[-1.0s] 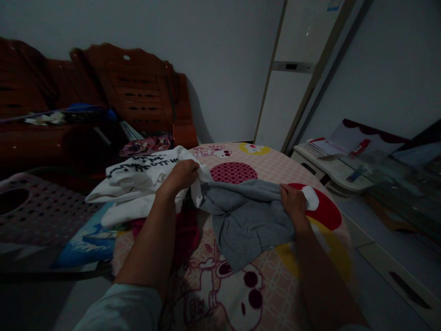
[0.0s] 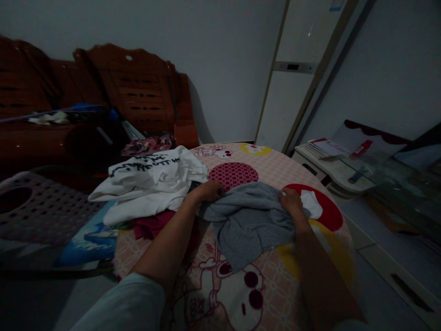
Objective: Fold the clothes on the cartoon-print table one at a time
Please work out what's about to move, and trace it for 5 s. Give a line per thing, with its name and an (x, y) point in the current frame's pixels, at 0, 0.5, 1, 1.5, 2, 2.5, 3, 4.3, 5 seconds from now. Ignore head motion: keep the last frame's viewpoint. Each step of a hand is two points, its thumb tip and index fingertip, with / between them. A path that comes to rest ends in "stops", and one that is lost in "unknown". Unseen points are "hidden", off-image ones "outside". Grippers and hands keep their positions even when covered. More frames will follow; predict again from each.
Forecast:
grey knit top with white sleeves: (249, 219) (256, 209) (257, 192) (257, 201) (255, 199) (256, 197) (261, 202) (258, 209) (258, 212)
left hand: (220, 197)/(222, 198) (223, 177)/(220, 176) (232, 156)/(235, 135) unknown

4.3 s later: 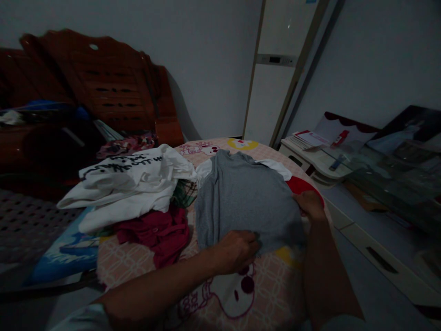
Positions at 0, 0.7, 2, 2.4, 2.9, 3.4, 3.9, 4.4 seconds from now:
grey knit top with white sleeves: (247, 202) (247, 205) (250, 207) (255, 208) (251, 210) (248, 211) stops
left hand: (255, 259)/(252, 256) (264, 260)/(268, 257) (237, 219)/(241, 207) (239, 220)/(243, 206) (233, 198)/(232, 184) (201, 173)/(199, 172) (193, 163)/(197, 162) (219, 180)/(221, 175)
right hand: (291, 195)/(295, 204) (290, 196)/(293, 197) (301, 216)/(298, 208) (305, 208)/(306, 204) (248, 191)/(246, 183) stops

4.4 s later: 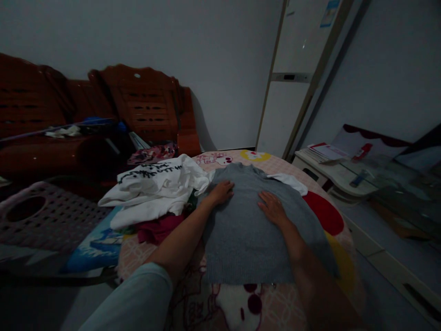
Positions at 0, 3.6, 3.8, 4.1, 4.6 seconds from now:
grey knit top with white sleeves: (256, 224) (258, 217) (259, 220) (258, 221) (263, 218)
left hand: (231, 190)/(233, 185) (250, 205)/(252, 192) (249, 204)/(247, 190) (241, 199)/(236, 185) (221, 193)/(222, 187)

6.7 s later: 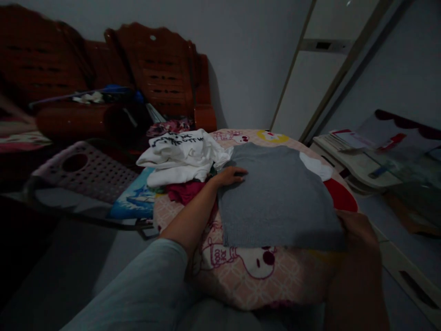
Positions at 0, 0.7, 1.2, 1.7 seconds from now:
right hand: (332, 211)/(332, 213) (338, 214)/(338, 211) (342, 214)/(341, 214) (331, 191)/(331, 197)

